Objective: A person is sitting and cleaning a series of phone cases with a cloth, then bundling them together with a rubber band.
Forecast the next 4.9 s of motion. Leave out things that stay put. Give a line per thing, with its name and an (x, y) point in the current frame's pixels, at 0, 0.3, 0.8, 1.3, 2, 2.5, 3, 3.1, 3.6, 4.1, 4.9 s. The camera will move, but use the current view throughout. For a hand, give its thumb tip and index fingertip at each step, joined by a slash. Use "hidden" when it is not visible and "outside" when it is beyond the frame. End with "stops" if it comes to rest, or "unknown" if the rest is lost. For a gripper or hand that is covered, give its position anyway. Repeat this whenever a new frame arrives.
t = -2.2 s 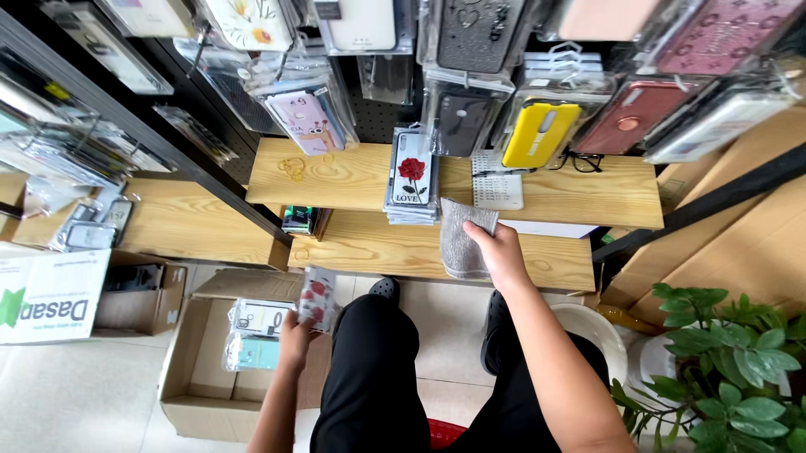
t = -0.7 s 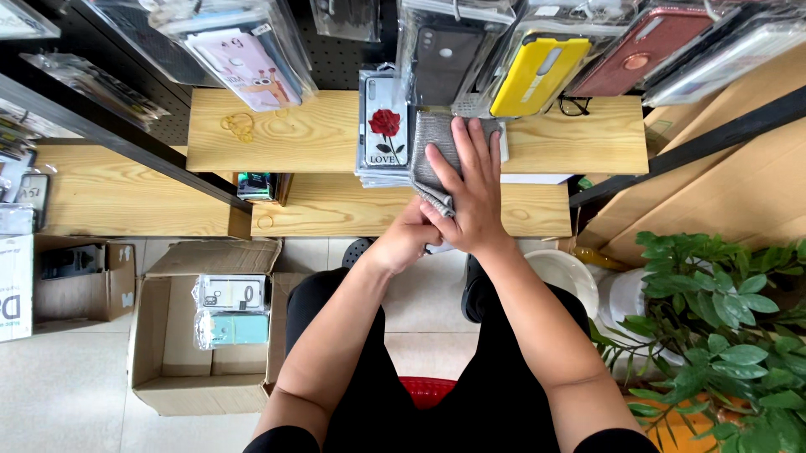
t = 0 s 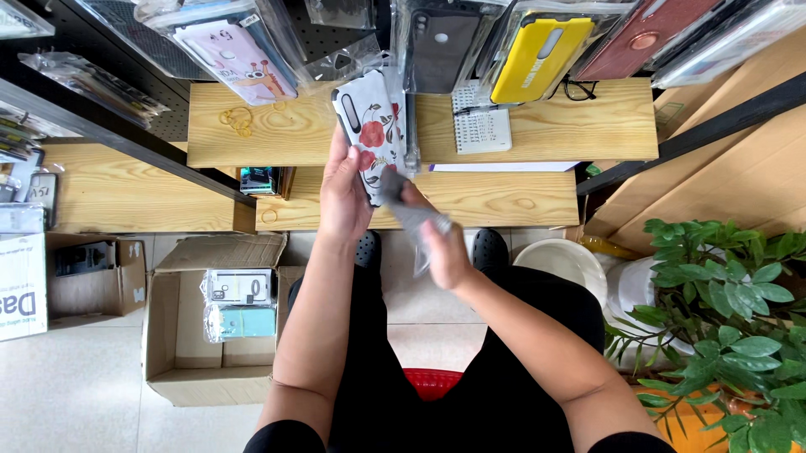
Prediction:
white floral phone case in plastic sleeve: (373, 133) (431, 172) (430, 153) (424, 146) (443, 207) (385, 147) (438, 178) (434, 176) (387, 154) (388, 145) (388, 153)
gray cleaning cloth: (413, 216) (487, 174) (437, 165) (430, 177) (457, 162) (413, 194) (485, 177) (478, 178) (442, 207) (464, 184) (454, 199)
left hand: (354, 144)/(346, 109) (416, 173)/(416, 140) (384, 162)/(422, 139) (377, 164)/(401, 129) (437, 183)/(459, 154) (373, 158)/(353, 120) (425, 181)/(423, 141) (423, 180)/(421, 141) (375, 154)/(373, 131) (395, 165)/(386, 138) (406, 168)/(395, 148)
right hand: (414, 220)/(417, 198) (505, 166)/(495, 134) (406, 224)/(400, 179) (407, 227)/(404, 182) (442, 184)/(446, 142) (408, 234)/(392, 201) (496, 170)/(482, 125) (475, 178)/(466, 135) (435, 211)/(422, 177) (470, 153)/(463, 149) (459, 187)/(452, 157)

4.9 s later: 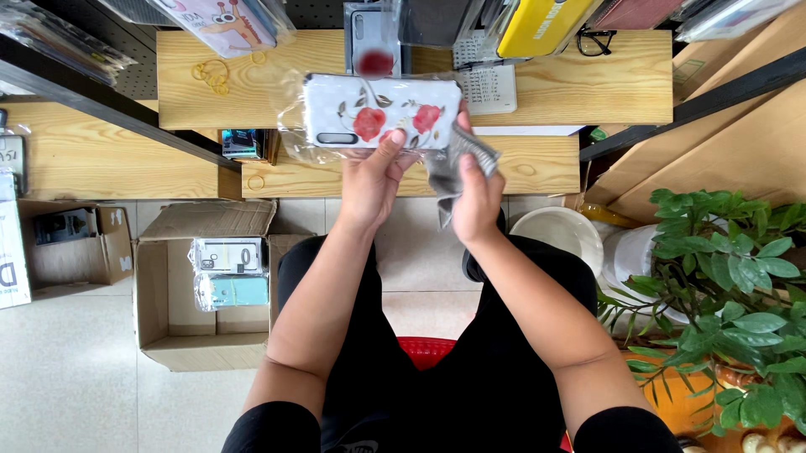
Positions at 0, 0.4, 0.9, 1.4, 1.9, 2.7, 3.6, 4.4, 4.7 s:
white floral phone case in plastic sleeve: (382, 113) (359, 101) (379, 114) (423, 130) (436, 181) (407, 141) (402, 171) (393, 147) (431, 181)
gray cleaning cloth: (456, 166) (417, 182) (399, 179) (422, 169) (468, 134) (393, 197) (474, 141) (412, 179) (454, 144)
left hand: (402, 130)/(390, 107) (382, 121)/(371, 102) (339, 117)/(398, 97) (371, 126)/(437, 148) (428, 156)/(465, 168) (391, 152)/(419, 141) (392, 141)/(411, 113) (367, 150)/(404, 115) (432, 171)/(441, 123)
right hand: (462, 153)/(455, 119) (436, 161)/(429, 147) (397, 241)/(371, 207) (399, 207)/(381, 184) (464, 139)/(465, 106) (384, 252)/(365, 218) (492, 150)/(478, 126) (400, 221)/(393, 174) (445, 175)/(448, 123)

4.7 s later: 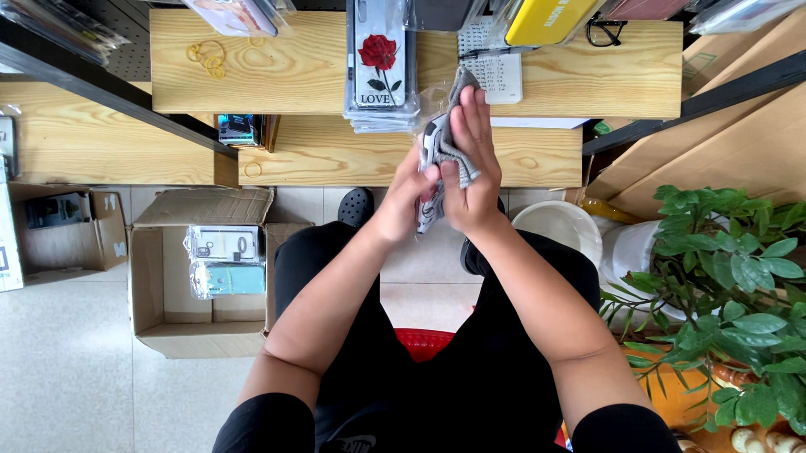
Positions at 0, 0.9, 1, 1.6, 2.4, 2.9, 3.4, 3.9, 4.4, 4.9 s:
white floral phone case in plastic sleeve: (432, 170) (426, 160) (434, 150) (423, 173) (422, 170) (423, 158) (416, 146) (404, 116) (418, 180) (428, 148)
gray cleaning cloth: (457, 132) (458, 133) (472, 135) (454, 142) (446, 144) (477, 159) (460, 159) (424, 173) (452, 127) (502, 114)
left hand: (434, 159)/(444, 110) (439, 159)/(457, 134) (439, 159)/(459, 126) (438, 178)/(456, 156) (441, 177)/(454, 163) (431, 156)/(430, 115) (408, 123)/(425, 109) (366, 104)/(419, 107) (403, 127)/(449, 123) (422, 129)/(424, 105)
right hand: (447, 164)/(452, 109) (450, 160)/(442, 126) (481, 127)/(472, 101) (440, 173)/(423, 138) (436, 167)/(420, 137) (488, 117)/(470, 128) (491, 128)/(457, 122) (390, 232)/(382, 183) (416, 171)/(412, 122) (520, 120)/(493, 138)

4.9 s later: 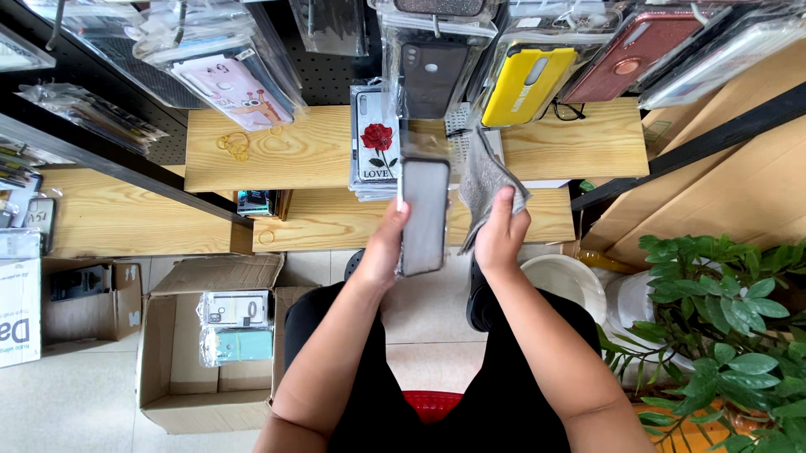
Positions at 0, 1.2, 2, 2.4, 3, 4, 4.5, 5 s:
white floral phone case in plastic sleeve: (423, 215) (443, 236) (424, 191) (445, 255) (367, 183) (431, 219) (375, 182) (424, 195)
gray cleaning cloth: (486, 184) (475, 184) (430, 222) (467, 205) (424, 230) (485, 190) (454, 207) (455, 224)
left hand: (416, 201)/(418, 180) (441, 217)/(453, 191) (390, 198)/(433, 192) (442, 224)/(458, 203) (356, 175)/(359, 153) (427, 216)/(428, 191) (378, 186)/(371, 165) (424, 216)/(429, 201)
right hand: (502, 188)/(481, 204) (481, 189)/(478, 156) (397, 262)/(392, 222) (459, 202)/(458, 166) (427, 248)/(423, 216) (503, 176)/(495, 154) (461, 212)/(452, 184) (454, 207)/(441, 194)

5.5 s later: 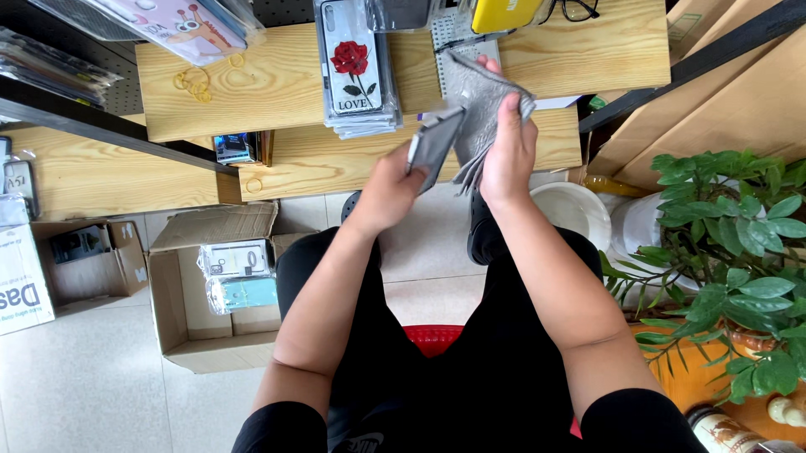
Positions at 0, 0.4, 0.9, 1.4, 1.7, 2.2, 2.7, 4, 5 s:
white floral phone case in plastic sleeve: (435, 146) (366, 111) (340, 110) (358, 111) (384, 119) (355, 119) (395, 106) (413, 154) (394, 224)
gray cleaning cloth: (479, 113) (447, 148) (416, 159) (450, 126) (445, 149) (454, 114) (416, 134) (438, 136) (430, 143)
left hand: (419, 172)/(428, 163) (373, 117)/(367, 102) (361, 121)/(360, 119) (374, 118)/(365, 104) (401, 129)/(389, 108) (363, 133)/(352, 122) (364, 125)/(409, 108) (417, 164)/(434, 142) (416, 182)/(443, 152)
right hand: (513, 99)/(493, 66) (477, 112)/(455, 96) (414, 156)/(411, 116) (475, 106)/(457, 104) (459, 115)/(442, 114) (451, 138)/(444, 114) (383, 202)/(372, 153) (444, 126)/(429, 105) (401, 177)/(386, 141)

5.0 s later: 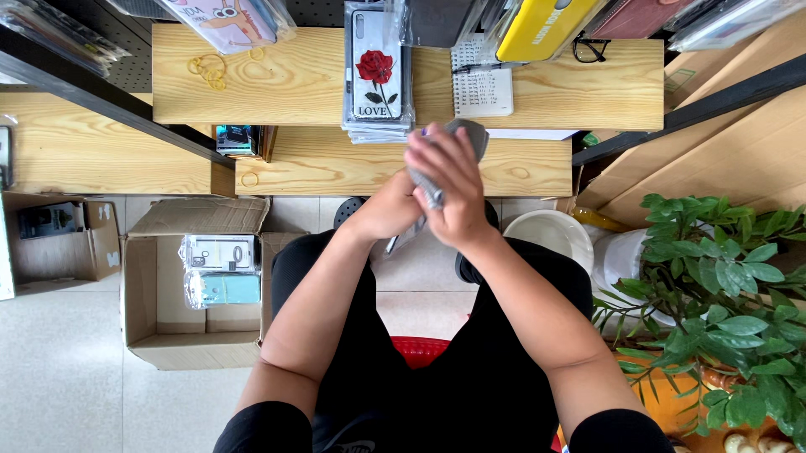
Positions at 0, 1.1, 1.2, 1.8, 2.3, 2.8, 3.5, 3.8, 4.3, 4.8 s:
white floral phone case in plastic sleeve: (403, 232) (420, 207) (420, 206) (418, 209) (358, 217) (350, 183) (376, 71) (384, 66) (379, 68) (393, 73)
gray cleaning cloth: (451, 157) (471, 154) (469, 153) (470, 159) (448, 157) (411, 258) (488, 150) (596, 122) (555, 103) (561, 103)
left hand: (429, 194)/(458, 168) (425, 196)/(443, 131) (429, 190)/(442, 133) (420, 159)/(422, 134) (364, 138)/(408, 102) (320, 101)/(352, 72) (374, 96)/(350, 72) (384, 89)/(367, 71) (365, 79)/(334, 76) (372, 83)/(346, 89)
right hand: (419, 186)/(408, 150) (493, 113)/(475, 132) (495, 112)/(476, 133) (483, 114)/(468, 139) (467, 120)/(451, 146) (364, 218)/(369, 228) (520, 102)/(495, 125) (633, 105)/(608, 98) (582, 118)/(589, 117) (456, 99)/(464, 87)

